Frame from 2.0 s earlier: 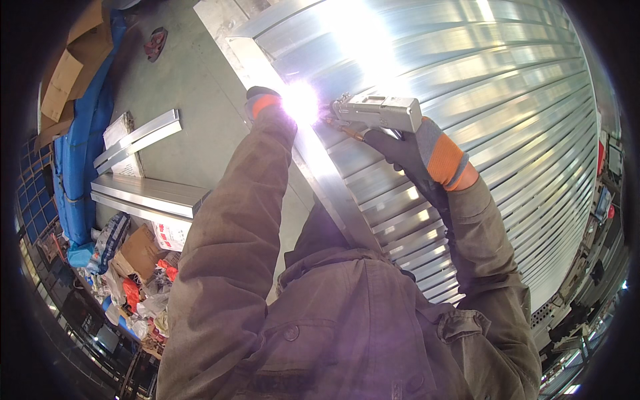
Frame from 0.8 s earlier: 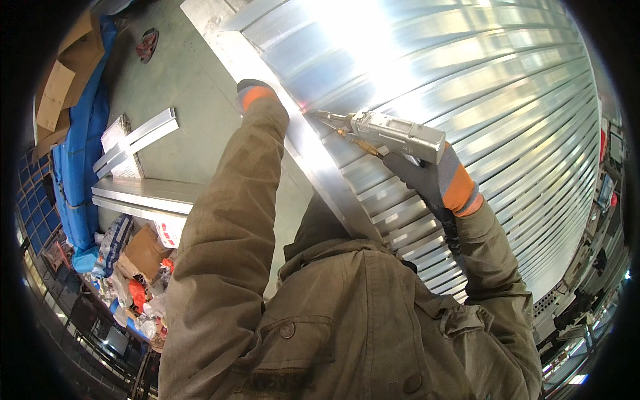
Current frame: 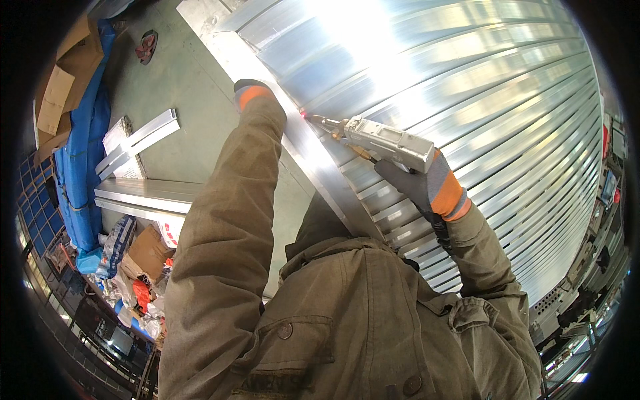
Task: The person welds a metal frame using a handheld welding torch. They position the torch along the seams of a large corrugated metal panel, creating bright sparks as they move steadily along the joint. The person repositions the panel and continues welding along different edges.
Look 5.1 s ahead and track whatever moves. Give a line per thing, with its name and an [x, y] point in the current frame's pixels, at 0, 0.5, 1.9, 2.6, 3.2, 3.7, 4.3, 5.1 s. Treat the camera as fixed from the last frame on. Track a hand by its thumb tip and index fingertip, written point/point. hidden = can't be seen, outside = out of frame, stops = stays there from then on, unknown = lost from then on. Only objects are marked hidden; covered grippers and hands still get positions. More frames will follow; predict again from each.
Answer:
handheld welding torch with black cable: [388, 143] [387, 144] [391, 142] [392, 141] [392, 139] [411, 177] [405, 176] [405, 176]
left hand: [260, 98]/[258, 98] [264, 92]/[261, 93] [265, 90]/[254, 85] [264, 93]/[256, 90] [262, 96]/[255, 92] [254, 105]/[248, 104] [255, 94]/[251, 95] [258, 93]/[253, 90]
right hand: [381, 170]/[376, 142] [379, 170]/[373, 142] [385, 163]/[376, 137] [386, 162]/[375, 135] [384, 166]/[371, 137] [405, 201]/[399, 177] [398, 200]/[393, 172] [398, 199]/[391, 172]

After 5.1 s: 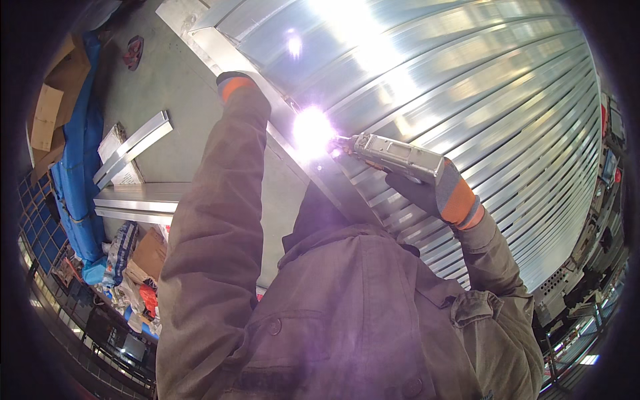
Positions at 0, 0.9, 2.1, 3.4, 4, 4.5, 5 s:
handheld welding torch with black cable: [398, 158] [400, 157] [401, 159] [361, 282] [313, 296] [352, 271] [368, 219]
left hand: [246, 86]/[240, 84] [247, 83]/[238, 79] [245, 87]/[240, 83] [356, 285]/[389, 258] [327, 297]/[348, 281] [378, 278]/[395, 261] [424, 253]/[420, 235]
right hand: [393, 182]/[383, 155] [399, 181]/[392, 155] [395, 185]/[383, 151] [490, 266]/[499, 254] [537, 284]/[536, 278] [550, 239]/[548, 236] [494, 214]/[497, 198]

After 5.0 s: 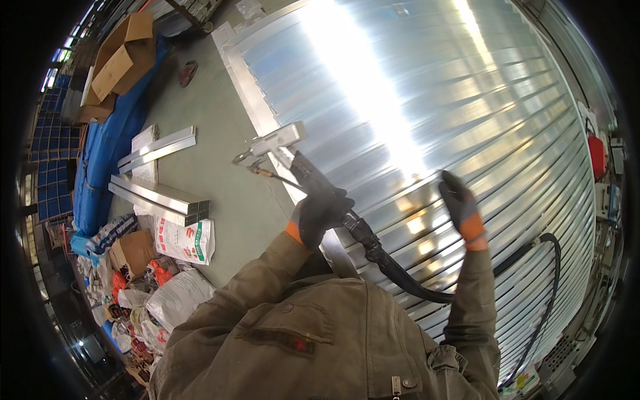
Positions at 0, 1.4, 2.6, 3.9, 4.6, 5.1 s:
handheld welding torch with black cable: [280, 145] [325, 120] [320, 127] [319, 120] [322, 123] [323, 124]
left hand: [340, 201]/[345, 196] [268, 154]/[278, 147] [283, 161]/[278, 165] [279, 163]/[276, 165] stops
right hand: [441, 189]/[444, 174] [316, 137]/[323, 142] [313, 145]/[325, 145] [307, 137]/[319, 135] [313, 140]/[327, 144] [315, 141]/[326, 143]

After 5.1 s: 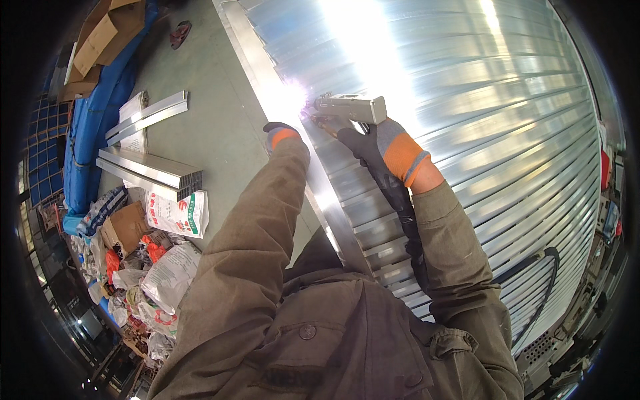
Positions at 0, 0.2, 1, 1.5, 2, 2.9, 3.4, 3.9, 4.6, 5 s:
handheld welding torch with black cable: [352, 109] [352, 110] [346, 104] [364, 105] [371, 139] [424, 361] [406, 265] [377, 147] [370, 145] [370, 144]
left hand: [279, 133]/[277, 133] [280, 134]/[277, 134] [284, 133]/[279, 132] [286, 133]/[279, 131] [286, 136]/[281, 132] [286, 122]/[284, 118] [289, 128]/[287, 124] stops
right hand: [342, 131]/[352, 132] [342, 133]/[354, 133] [336, 127]/[356, 135] [358, 131]/[364, 131] [359, 167]/[365, 155] [412, 369]/[426, 365] [391, 289]/[397, 264] [361, 170]/[366, 154] stops

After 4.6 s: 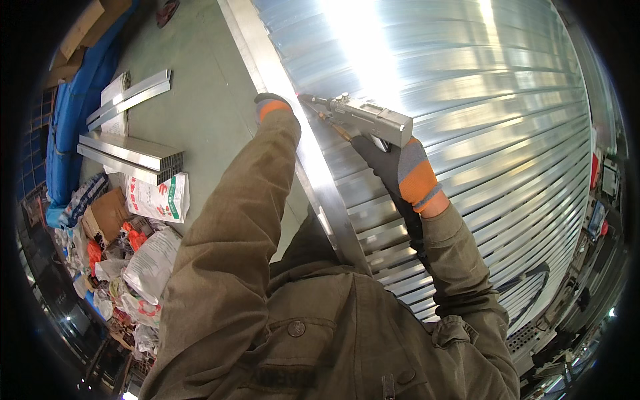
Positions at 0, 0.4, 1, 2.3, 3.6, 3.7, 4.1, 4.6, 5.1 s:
handheld welding torch with black cable: [372, 120] [371, 119] [372, 119] [373, 119] [378, 80] [368, 73] [361, 74] stops
right hand: [358, 143]/[364, 131] [357, 144]/[363, 128] [358, 143]/[364, 125] [360, 144]/[368, 130] [361, 104]/[363, 98] [353, 96]/[357, 97] [348, 94]/[351, 93] [342, 97]/[349, 96] [342, 95]/[351, 95]

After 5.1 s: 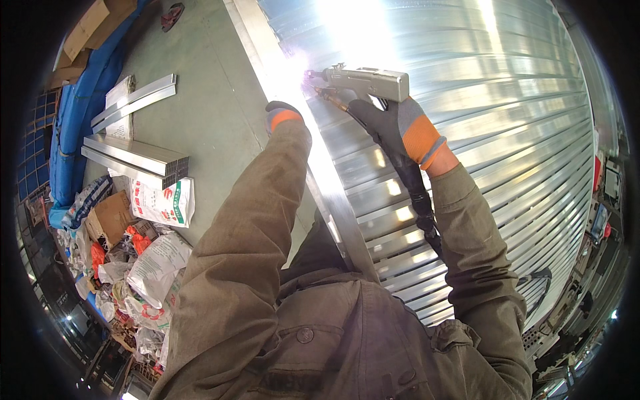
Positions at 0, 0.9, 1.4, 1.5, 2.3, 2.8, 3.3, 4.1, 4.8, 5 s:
handheld welding torch with black cable: [368, 83] [370, 82] [369, 81] [369, 81] [370, 82] [370, 82] [371, 79] [306, 177] outside [516, 257]
left hand: [277, 113]/[274, 115] [276, 113]/[273, 115] [275, 112]/[272, 114] [275, 111]/[272, 113] [277, 110]/[273, 112] [285, 116]/[284, 112] [286, 113]/[282, 109] [362, 267]/[377, 248] [345, 355]/[408, 368] [416, 273]/[443, 277]
right hand: [354, 105]/[362, 105] [356, 104]/[360, 100] [355, 104]/[362, 99] [355, 103]/[362, 98] [353, 102]/[363, 105] [354, 104]/[360, 100] [354, 102]/[351, 91] [442, 242]/[452, 221] [388, 355]/[381, 356] [357, 360]/[349, 362]

